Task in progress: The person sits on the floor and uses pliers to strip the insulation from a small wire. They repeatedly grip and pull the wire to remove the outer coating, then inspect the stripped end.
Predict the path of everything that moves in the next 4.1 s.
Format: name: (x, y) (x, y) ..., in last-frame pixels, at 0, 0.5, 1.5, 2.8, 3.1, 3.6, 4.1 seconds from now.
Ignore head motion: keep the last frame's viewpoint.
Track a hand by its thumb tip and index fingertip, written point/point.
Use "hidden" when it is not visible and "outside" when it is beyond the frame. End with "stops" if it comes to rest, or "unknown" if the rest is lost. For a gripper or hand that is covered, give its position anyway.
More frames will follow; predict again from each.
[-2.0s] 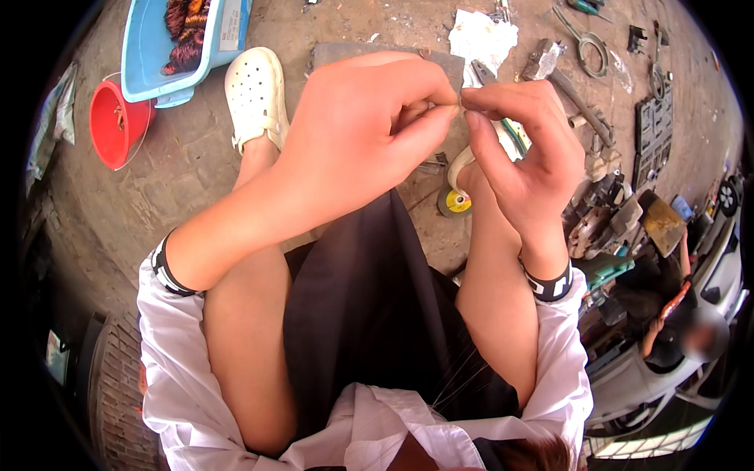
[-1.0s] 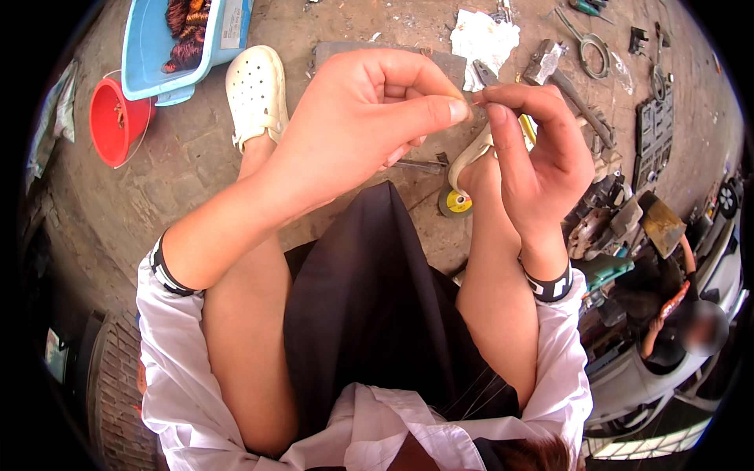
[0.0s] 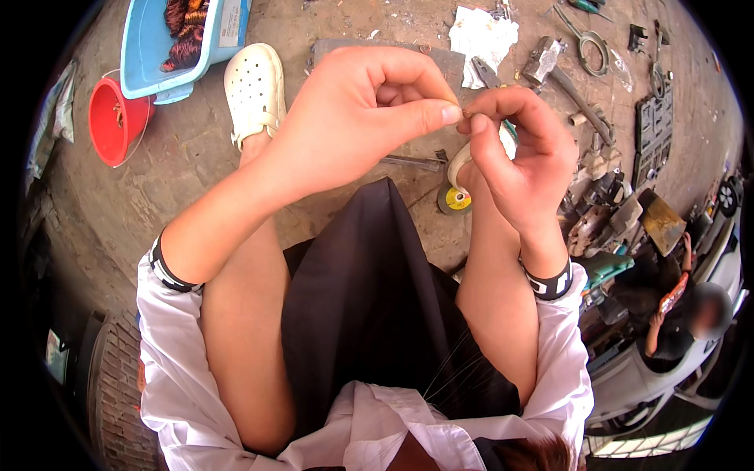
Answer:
left hand: (454, 117)/(450, 116) (453, 120)/(456, 119) (439, 123)/(457, 116) (453, 120)/(450, 113) (465, 119)/(461, 119) (460, 124)/(458, 124) (455, 108)/(458, 122)
right hand: (472, 119)/(475, 112) (476, 123)/(476, 112) (474, 123)/(477, 113) (481, 113)/(489, 94) (477, 118)/(481, 103) (476, 122)/(480, 113) (478, 122)/(485, 111)

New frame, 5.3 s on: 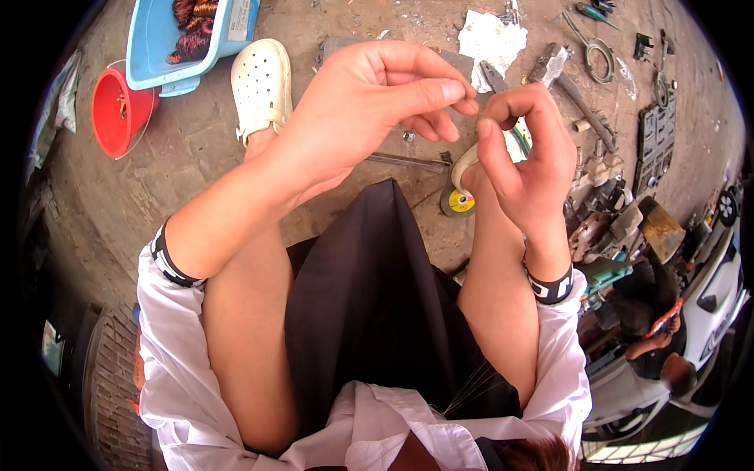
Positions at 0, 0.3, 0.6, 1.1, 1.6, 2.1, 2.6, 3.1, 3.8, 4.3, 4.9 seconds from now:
short thin copper wire: (475, 108) (473, 109) (450, 86) (331, 51) hidden hidden hidden hidden hidden hidden hidden
short thin copper wire: hidden hidden hidden hidden hidden hidden (424, 79) (408, 86) (408, 60) (408, 88) (434, 84)
left hand: (458, 86)/(468, 91) (458, 91)/(465, 105) (430, 71)/(431, 84) (319, 50)/(317, 47) (350, 75)/(342, 55) (363, 75)/(362, 72) (337, 66)/(329, 62) (387, 86)/(380, 73) (392, 57)/(393, 60) (389, 73)/(391, 68) (404, 88)/(412, 72)
right hand: (479, 122)/(497, 117) (480, 120)/(494, 115) (475, 97)/(463, 104) (363, 68)/(367, 61) (392, 57)/(391, 50) (448, 67)/(449, 60) (431, 83)/(436, 77) (416, 80)/(425, 76) (436, 66)/(413, 64) (421, 84)/(423, 92) (447, 99)/(460, 94)

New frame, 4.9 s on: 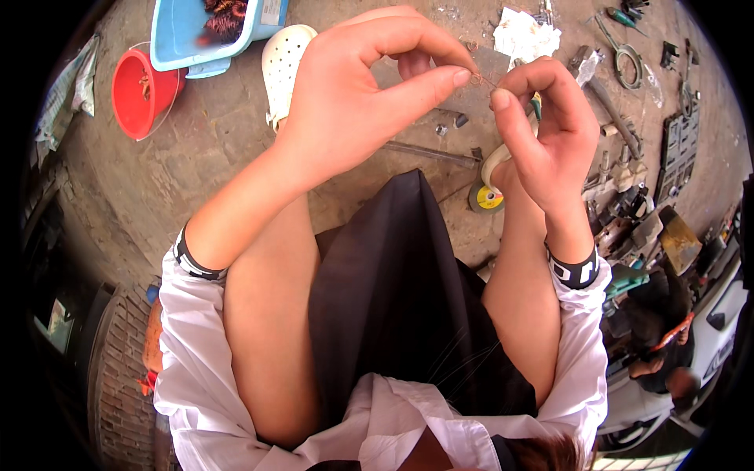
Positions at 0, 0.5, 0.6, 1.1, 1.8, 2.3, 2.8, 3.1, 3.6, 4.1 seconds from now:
green and yellow pliers: (536, 106) hidden hidden hidden (541, 101) (538, 101) (511, 119) (499, 127) (496, 126) (503, 124)
short thin copper wire: (484, 80) (472, 73) (472, 72) (471, 77) (452, 66) (475, 95) (467, 82) (457, 75) (459, 72) (464, 70)
left hand: (456, 81)/(465, 66) (448, 73)/(456, 55) (445, 72)/(454, 55) (448, 75)/(450, 72) (439, 58)/(441, 57) (464, 89)/(467, 88) (457, 84)/(456, 82) (450, 80)/(448, 81) (452, 79)/(450, 78) (456, 77)/(455, 78)
right hand: (494, 96)/(508, 92) (484, 88)/(477, 103) (486, 88)/(478, 103) (492, 86)/(484, 100) (530, 103)/(545, 97) (532, 118)/(546, 117) (503, 152)/(492, 132) (490, 167)/(483, 158) (487, 165)/(484, 160) (495, 151)/(498, 152)

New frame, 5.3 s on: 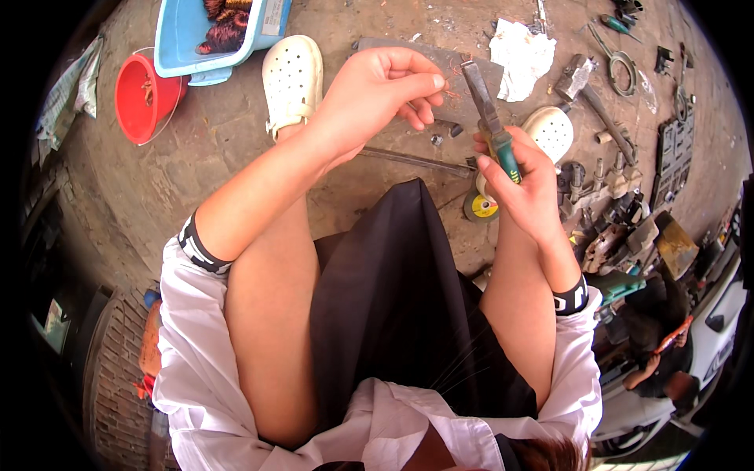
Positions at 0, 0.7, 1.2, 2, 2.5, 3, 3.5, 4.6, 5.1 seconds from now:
green and yellow pliers: (496, 131) (510, 124) (527, 123) (523, 126) (508, 132) (507, 132) (513, 131) (513, 137) (521, 130)
short thin copper wire: (452, 77) (370, 56) hidden hidden hidden hidden hidden hidden hidden
short thin copper wire: hidden hidden hidden (466, 56) (481, 64) (486, 66) (497, 74) (488, 76) (497, 68)
left hand: (440, 79)/(443, 86) (362, 55)/(361, 52) (415, 97)/(417, 89) (454, 69)/(454, 60) (474, 71)/(468, 66) (476, 73)/(472, 60) (489, 74)/(487, 64) (475, 79)/(476, 72) (483, 79)/(485, 80)
right hand: (484, 162)/(486, 153) (497, 148)/(498, 142) (510, 140)/(509, 133) (508, 142)/(507, 136) (502, 149)/(487, 141) (502, 152)/(486, 148) (503, 149)/(496, 155) (497, 161)/(494, 154) (506, 149)/(510, 151)

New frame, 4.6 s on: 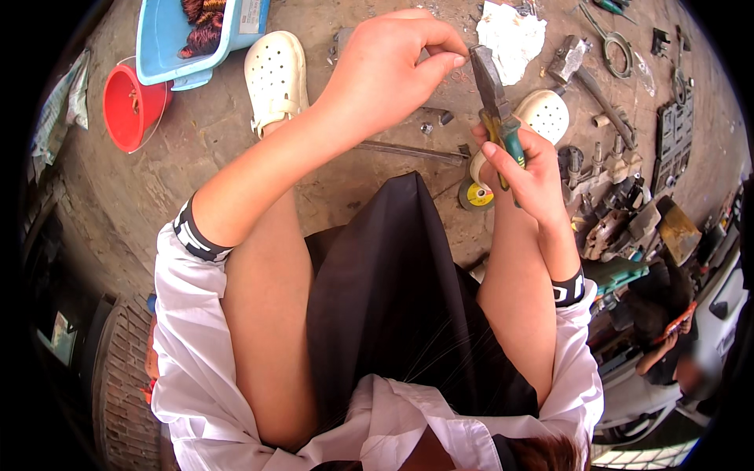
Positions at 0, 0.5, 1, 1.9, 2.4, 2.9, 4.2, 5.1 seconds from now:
green and yellow pliers: (501, 121) (509, 114) (513, 112) (504, 119) (564, 97) (552, 98) stops
short thin copper wire: (469, 58) (478, 49) (480, 55) (472, 57) (480, 108) (504, 113) (509, 123) (510, 127)
left hand: (454, 62)/(455, 55) (463, 61)/(466, 63) (469, 61)/(468, 52) (463, 61)/(463, 64) (471, 98)/(463, 101) (476, 107)/(487, 101) (488, 129)/(487, 130) (483, 127)/(486, 122)
right hand: (485, 148)/(482, 140) (494, 134)/(498, 136) (494, 137)/(496, 135) (485, 140)/(493, 136) (546, 106)/(532, 105) (519, 128)/(515, 113) (524, 129)/(523, 119) (520, 132)/(521, 122)

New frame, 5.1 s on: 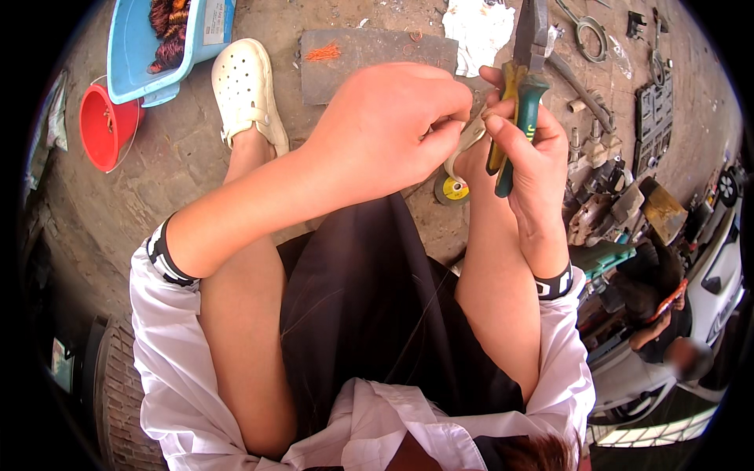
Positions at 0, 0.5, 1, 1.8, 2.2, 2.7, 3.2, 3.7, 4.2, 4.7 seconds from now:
green and yellow pliers: (525, 82) (530, 84) (527, 81) (520, 83) (518, 83) (517, 83) (524, 82) (528, 79) (511, 77) (527, 76)
short thin copper wire: (476, 118) (481, 121) (477, 114) (472, 115) (471, 116) (471, 116) (471, 114) (482, 103) (471, 112) (471, 113)
left hand: (448, 120)/(450, 115) (468, 129)/(465, 133) (465, 119)/(468, 120) (462, 118)/(462, 121) (455, 118)/(454, 121) (452, 114)/(450, 113) (452, 119)/(452, 123) (452, 123)/(461, 106) (458, 120)/(458, 112) (438, 113)/(434, 117)
right hand: (488, 122)/(488, 111) (491, 122)/(490, 113) (489, 115)/(485, 104) (479, 120)/(480, 107) (479, 123)/(478, 111) (482, 121)/(477, 109) (487, 120)/(484, 108) (500, 105)/(493, 98) (483, 108)/(477, 103) (502, 101)/(498, 94)

